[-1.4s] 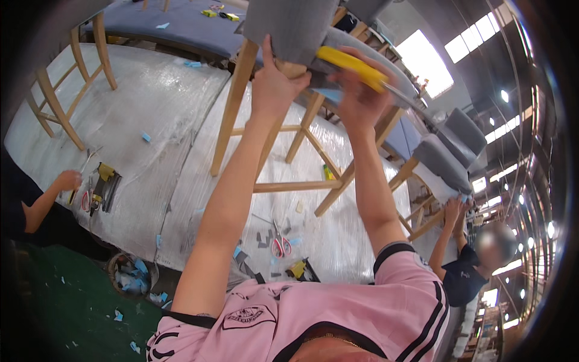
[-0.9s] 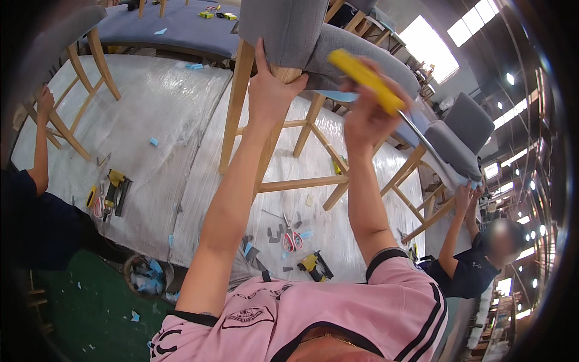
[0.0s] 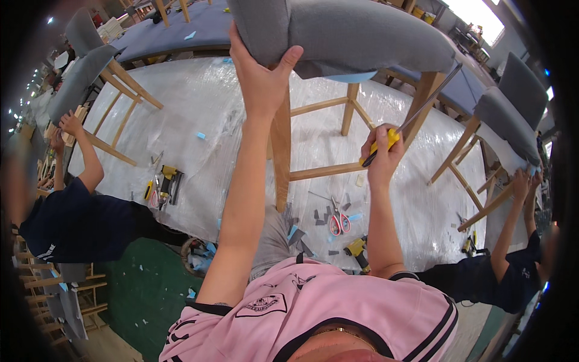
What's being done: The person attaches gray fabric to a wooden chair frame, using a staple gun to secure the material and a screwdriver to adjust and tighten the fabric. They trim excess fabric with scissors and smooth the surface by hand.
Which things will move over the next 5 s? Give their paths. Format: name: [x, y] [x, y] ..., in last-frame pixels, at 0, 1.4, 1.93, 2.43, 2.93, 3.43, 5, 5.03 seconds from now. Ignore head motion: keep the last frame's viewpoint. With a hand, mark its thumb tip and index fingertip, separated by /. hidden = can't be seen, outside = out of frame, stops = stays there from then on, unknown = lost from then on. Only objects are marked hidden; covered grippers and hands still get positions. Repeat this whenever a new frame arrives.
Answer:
yellow-handled long screwdriver: [396, 134] [398, 9] [397, 8] [400, 8] [375, 65] [341, 134] [372, 121] [371, 116]
small white scrap: hidden hidden hidden hidden [280, 143] [312, 140] hidden hidden
left hand: [305, 52]/[235, 25] [245, 29]/[245, 34] [248, 31]/[248, 37] [243, 51]/[244, 56] [266, 141]/[265, 128] [314, 143]/[322, 121] [330, 58]/[318, 48] [328, 63]/[319, 52]
right hand: [381, 128]/[378, 128] [393, 14]/[391, 5] [392, 13]/[389, 5] [391, 9]/[392, 2] unknown

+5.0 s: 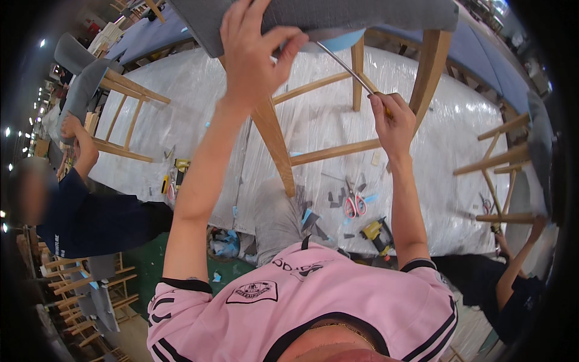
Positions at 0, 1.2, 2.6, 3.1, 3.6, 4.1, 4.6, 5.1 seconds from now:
yellow-handled long screwdriver: [375, 95] [384, 75] [393, 66] [390, 51] [383, 96] outside outside outside
left hand: [305, 42]/[293, 30] [268, 68]/[210, 43] [271, 67]/[212, 41] [270, 67]/[212, 41] [269, 64]/[205, 40] [264, 39]/[203, 18] [263, 41]/[204, 18] [270, 21]/[186, 16]
right hand: [372, 97]/[374, 96] [367, 63]/[373, 65] [383, 60]/[386, 58] [373, 54]/[379, 54] [370, 94]/[378, 97] outside outside outside

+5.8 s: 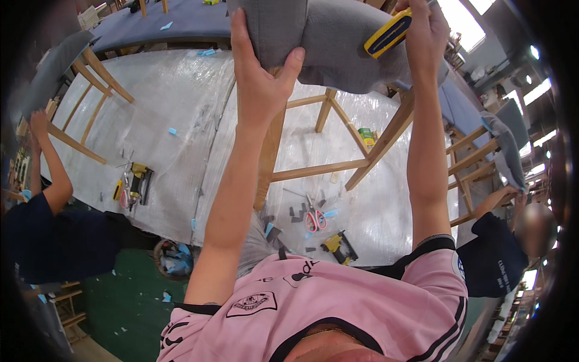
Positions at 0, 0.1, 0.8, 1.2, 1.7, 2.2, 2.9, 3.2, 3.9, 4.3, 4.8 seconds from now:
yellow-handled long screwdriver: [398, 27] [407, 8] [415, 21] [414, 78] [403, 85] [397, 79] [401, 53] outside outside [389, 12] [403, 57]
left hand: [316, 58]/[241, 12] [318, 62]/[243, 15] [306, 68]/[247, 27] [331, 57]/outside [308, 60]/outside [215, 2]/outside [294, 78]/[249, 53] [289, 70]/[259, 53] [288, 70]/[258, 51] [288, 72]/[252, 53] [311, 32]/outside
right hand: outside/[404, 0] outside [418, 3]/outside [418, 28]/[405, 28] [416, 36]/[407, 36] [399, 32]/[395, 30] [422, 14]/[407, 11] unknown

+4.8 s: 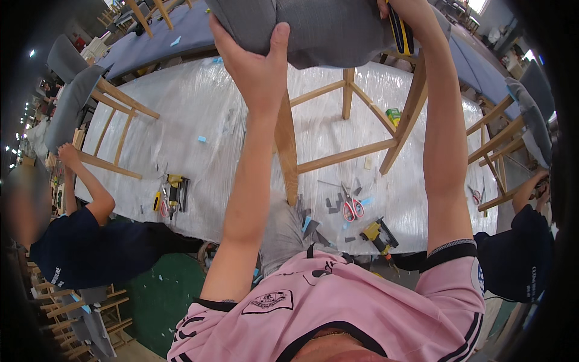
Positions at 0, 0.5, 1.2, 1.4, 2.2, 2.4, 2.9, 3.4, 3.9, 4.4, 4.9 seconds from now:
yellow-handled long screwdriver: [401, 29] [397, 102] [396, 179] [381, 197] [427, 132] [423, 119] [419, 105] [404, 99] [424, 145] [405, 104] [406, 104]
left hand: [295, 27]/[218, 12] [291, 44]/[219, 27] [277, 78]/[228, 55] [268, 69]/[215, 43] outside outside outside outside [369, 13]/outside [370, 6]/outside [374, 9]/outside
right hand: outside [395, 72]/[379, 72] [388, 176]/[382, 168] [377, 207]/[373, 193] [428, 152]/[428, 127] [426, 138]/[425, 115] [424, 123]/[421, 102] [411, 113]/[406, 87] [425, 162]/[429, 143] [408, 120]/[407, 102] [410, 120]/[407, 102]

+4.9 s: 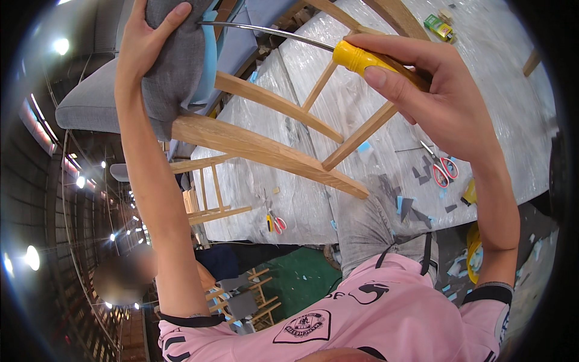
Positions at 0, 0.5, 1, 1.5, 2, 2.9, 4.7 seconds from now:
yellow-handled long screwdriver: [344, 53] [373, 94] [244, 33] [272, 52] [385, 142] [390, 61] hidden
left hand: [191, 4]/outside outside outside outside [180, 43]/outside [181, 22]/outside [194, 29]/outside
right hand: [369, 76]/[350, 44] [364, 99]/[360, 85] [191, 38]/[218, 49] [230, 52]/[248, 75] [356, 124]/[355, 119] [371, 29]/[361, 19] unknown

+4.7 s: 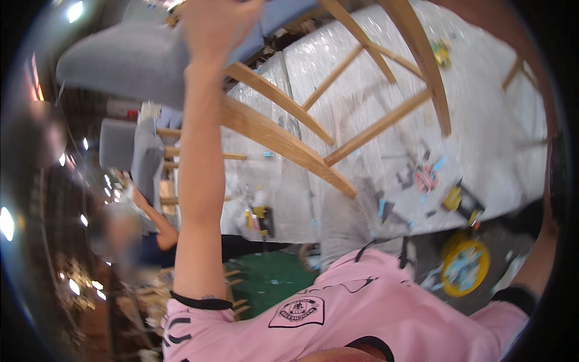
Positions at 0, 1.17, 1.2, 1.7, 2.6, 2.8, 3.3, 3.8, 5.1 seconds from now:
yellow-handled long screwdriver: hidden [402, 184] [368, 164] stops
yellow and black pneumatic staple gun: [462, 202] [462, 202] [462, 202] [464, 205] [489, 49] [456, 21] [470, 14] outside outside

